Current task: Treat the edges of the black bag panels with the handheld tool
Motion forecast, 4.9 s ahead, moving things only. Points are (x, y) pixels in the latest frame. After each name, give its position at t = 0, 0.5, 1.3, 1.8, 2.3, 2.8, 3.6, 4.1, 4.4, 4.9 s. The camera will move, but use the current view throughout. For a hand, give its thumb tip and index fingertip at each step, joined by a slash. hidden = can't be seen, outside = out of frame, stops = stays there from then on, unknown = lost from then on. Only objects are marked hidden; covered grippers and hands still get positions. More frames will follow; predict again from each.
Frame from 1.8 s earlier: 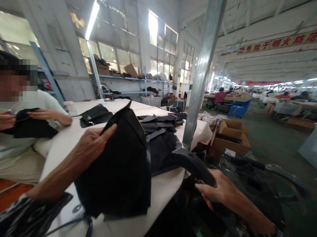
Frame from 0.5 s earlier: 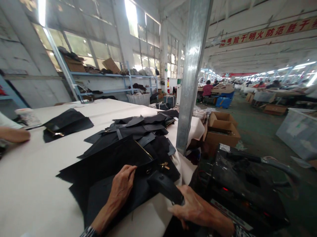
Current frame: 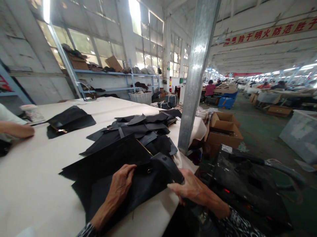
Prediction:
black handheld heat tool: (168, 169) (162, 178) (191, 186) (195, 189) (170, 178) (173, 184) (167, 173) (161, 167) (154, 167) (142, 165)
black bag panel with gold zipper: (118, 176) (119, 174) (126, 167) (125, 186) (120, 185) (118, 189) (120, 179) (132, 180) (127, 183) (124, 189)
left hand: (135, 169)/(137, 168) (134, 169)/(136, 165) (132, 165)/(138, 160) (137, 218)/(155, 195) (140, 218)/(154, 193) (136, 216)/(150, 193) (108, 211)/(115, 196) (127, 151)/(130, 155) (127, 154)/(130, 154) (122, 161)/(127, 158)
right hand: (170, 187)/(173, 187) (164, 196)/(168, 195) (198, 212)/(199, 212) (206, 213)/(205, 212) (172, 196)/(179, 197) (178, 203)/(182, 203) (169, 190)/(172, 190) (164, 185)/(166, 182) unknown

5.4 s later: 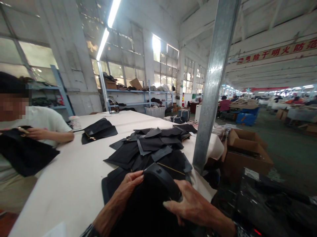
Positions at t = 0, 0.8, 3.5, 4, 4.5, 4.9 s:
black handheld heat tool: (162, 181) (161, 178) hidden (161, 196) (168, 193) (147, 200)
black bag panel with gold zipper: (146, 205) (149, 209) (134, 189) stops
left hand: (147, 176)/(150, 175) (150, 183)/(154, 181) (135, 211)/(142, 203) (135, 217)/(142, 209) (132, 216)/(138, 218) (130, 230)/(140, 220)

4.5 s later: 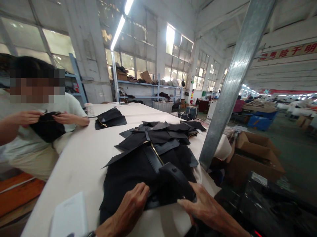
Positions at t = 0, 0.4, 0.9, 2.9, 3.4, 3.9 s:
black handheld heat tool: (178, 182) (156, 185) (171, 157) hidden hidden (167, 176)
black bag panel with gold zipper: (141, 176) (143, 175) (144, 172) (83, 120) stops
black bag panel with gold zipper: hidden hidden hidden (162, 137) (163, 162) (162, 163)
left hand: (141, 196)/(146, 199) (140, 208)/(148, 202) (143, 195)/(149, 181) (158, 135)/(157, 137) (156, 177)/(152, 184) (143, 162)/(141, 155)
right hand: (180, 201)/(183, 202) (164, 216)/(158, 209) (170, 170)/(173, 172) unknown

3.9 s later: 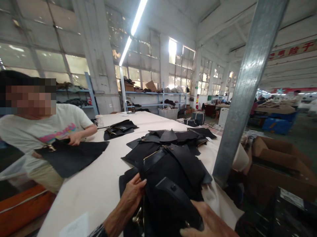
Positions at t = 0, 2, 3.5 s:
black handheld heat tool: (178, 201) hidden (203, 168)
black bag panel with gold zipper: (171, 181) (175, 179) (176, 190)
left hand: (150, 180)/(147, 171) (163, 159)/(166, 159) (161, 167)/(160, 169)

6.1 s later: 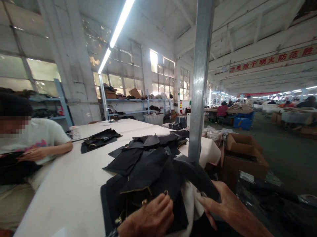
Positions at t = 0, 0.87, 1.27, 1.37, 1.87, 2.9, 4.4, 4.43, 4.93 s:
black handheld heat tool: (196, 176) (189, 216) (181, 222) (179, 226) (173, 229) (179, 218) (176, 235) (176, 235) (180, 207)
black bag panel with gold zipper: (151, 184) (152, 194) (153, 194) (153, 193) (152, 190) (151, 189) (155, 195) stops
left hand: (170, 213)/(170, 211) (149, 230)/outside unknown
right hand: (196, 197)/(201, 201) outside outside outside outside outside/(184, 232) outside outside (188, 234)/(188, 236)

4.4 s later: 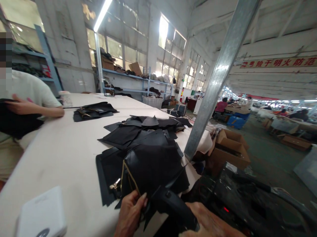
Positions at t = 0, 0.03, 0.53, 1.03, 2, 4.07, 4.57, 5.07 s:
black handheld heat tool: (174, 208) (174, 208) (183, 186) (164, 177) (158, 166) hidden hidden outside
black bag panel with gold zipper: (154, 171) (153, 171) (153, 171) (154, 172) (152, 182) (153, 183) (178, 187) outside
left hand: (148, 192)/(146, 199) (148, 191)/(146, 198) (146, 184)/(146, 186) (142, 172)/(138, 164) (145, 175)/(142, 169) (140, 165)/(140, 171) (161, 156)/(158, 163) (208, 188)/(207, 196)
right hand: outside/(184, 231) outside/(184, 233) (190, 210)/(188, 211) (169, 204)/(169, 199) (160, 186)/(161, 187) unknown

